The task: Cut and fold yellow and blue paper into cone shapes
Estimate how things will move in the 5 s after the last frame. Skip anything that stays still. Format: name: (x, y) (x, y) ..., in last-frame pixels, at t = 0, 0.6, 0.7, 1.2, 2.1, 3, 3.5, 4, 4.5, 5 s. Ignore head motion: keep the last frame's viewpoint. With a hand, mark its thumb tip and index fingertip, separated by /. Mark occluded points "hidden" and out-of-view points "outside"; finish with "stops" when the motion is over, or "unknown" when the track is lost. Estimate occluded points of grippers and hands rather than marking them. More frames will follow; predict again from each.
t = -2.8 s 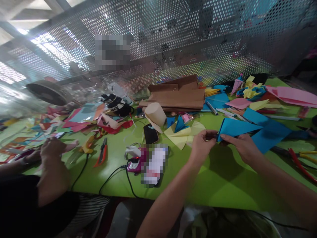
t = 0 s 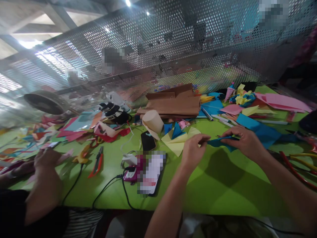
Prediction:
left hand: (204, 143)/(211, 139) (215, 145)/(217, 146) (212, 144)/(215, 145) (210, 143)/(213, 144) (211, 142)/(212, 142) (212, 143)/(214, 142) (211, 142)/(212, 140) (207, 140)/(208, 136) (207, 139)/(209, 138) (212, 142)/(213, 145)
right hand: (221, 139)/(222, 138) (217, 143)/(218, 141) (219, 142)/(217, 136) (220, 139)/(218, 140) (221, 137)/(221, 132) (219, 139)/(220, 140) (221, 136)/(222, 137) (225, 133)/(227, 134) (224, 135)/(225, 136) (219, 140)/(219, 140)

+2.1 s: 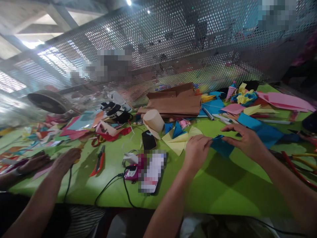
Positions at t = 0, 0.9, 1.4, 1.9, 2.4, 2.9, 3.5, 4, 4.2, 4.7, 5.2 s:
blue folded paper: (223, 145) (223, 145) (225, 143) (227, 141) (226, 142) (223, 146) (223, 148) (217, 132) (218, 133) (216, 137) (215, 135)
left hand: (211, 141)/(213, 142) (213, 142)/(215, 142) (212, 142)/(213, 140) (207, 139)/(208, 136) (208, 139)/(210, 137) (213, 141)/(213, 144) (212, 141)/(214, 142) (205, 134)/(205, 136) (205, 134)/(205, 136) (207, 135)/(206, 137) (205, 135)/(208, 137)
right hand: (222, 137)/(222, 131) (220, 138)/(220, 139) (222, 136)/(223, 136) (226, 133)/(228, 134) (225, 135)/(226, 135) (220, 139)/(220, 140) (222, 137)/(221, 133) (220, 135)/(225, 138) (221, 135)/(224, 128) (217, 139)/(218, 137) (224, 134)/(228, 126)

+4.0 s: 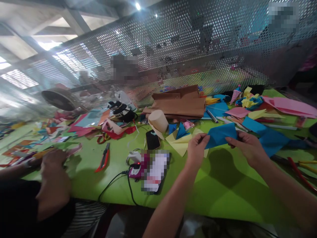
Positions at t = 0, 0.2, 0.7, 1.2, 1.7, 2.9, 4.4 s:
blue folded paper: (222, 135) (222, 135) (220, 140) (220, 137) (222, 138) (219, 135) (224, 145)
left hand: (209, 136)/(209, 138) (210, 136)/(209, 138) (212, 137)/(211, 139) (210, 137)/(212, 139) (210, 137)/(213, 133) (210, 136)/(213, 131) (218, 144)/(222, 139)
right hand: (224, 138)/(229, 141) (225, 138)/(229, 131) (221, 142)/(222, 140) (229, 137)/(233, 129) (221, 144)/(223, 133) (222, 143)/(220, 135) (224, 142)/(223, 140)

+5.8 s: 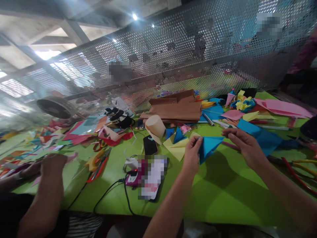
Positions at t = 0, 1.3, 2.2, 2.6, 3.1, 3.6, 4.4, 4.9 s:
blue folded paper: (209, 146) (217, 152) (209, 146) (210, 147) (211, 147) (211, 147) (204, 144) (212, 151)
left hand: (203, 137)/(202, 142) (210, 141)/(209, 145) (203, 137)/(201, 142) (205, 138)/(202, 143) (206, 139)/(202, 143) (205, 138)/(202, 142) (199, 136)/(197, 139) (208, 140)/(206, 145)
right hand: (228, 136)/(223, 133) (219, 145)/(219, 149) (226, 135)/(223, 138) (222, 141)/(222, 138) (224, 140)/(224, 138) (226, 141)/(227, 138) (225, 138)/(228, 144) (218, 147)/(221, 150)

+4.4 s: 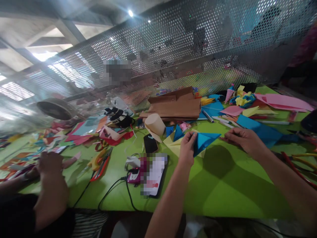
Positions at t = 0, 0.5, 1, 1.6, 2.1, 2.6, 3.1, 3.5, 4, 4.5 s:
blue folded paper: (204, 141) (211, 147) (212, 147) (211, 147) (211, 143) (210, 143) (209, 141) (208, 141) (210, 144) (212, 145)
left hand: (198, 133)/(197, 136) (207, 137)/(205, 142) (209, 139)/(208, 142) (211, 138)/(209, 142) (211, 140)/(208, 142) (208, 138)/(204, 139) (206, 137)/(203, 139) (207, 136)/(203, 139) (206, 137)/(205, 140) (210, 140)/(207, 141)
right hand: (224, 135)/(227, 140) (217, 143)/(220, 146) (216, 146)/(218, 146) (216, 144)/(216, 141) (217, 142)/(216, 142) (219, 139)/(218, 142) (224, 132)/(221, 137) (219, 139)/(222, 142) (219, 140)/(221, 145) (219, 143)/(221, 145)

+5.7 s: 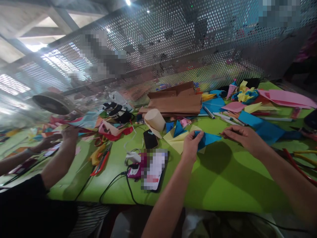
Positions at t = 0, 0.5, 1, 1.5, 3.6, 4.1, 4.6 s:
blue folded paper: (206, 139) (210, 141) (212, 143) (221, 144) (213, 137) (214, 141) (214, 142)
left hand: (205, 131)/(203, 134) (209, 133)/(207, 137) (211, 135)/(209, 137) (213, 141)/(214, 143) (213, 140)/(208, 144) (211, 137)/(204, 143) (212, 137)/(207, 142)
right hand: (224, 132)/(222, 135) (218, 138)/(218, 141) (216, 139)/(217, 140) (218, 137)/(219, 136) unknown

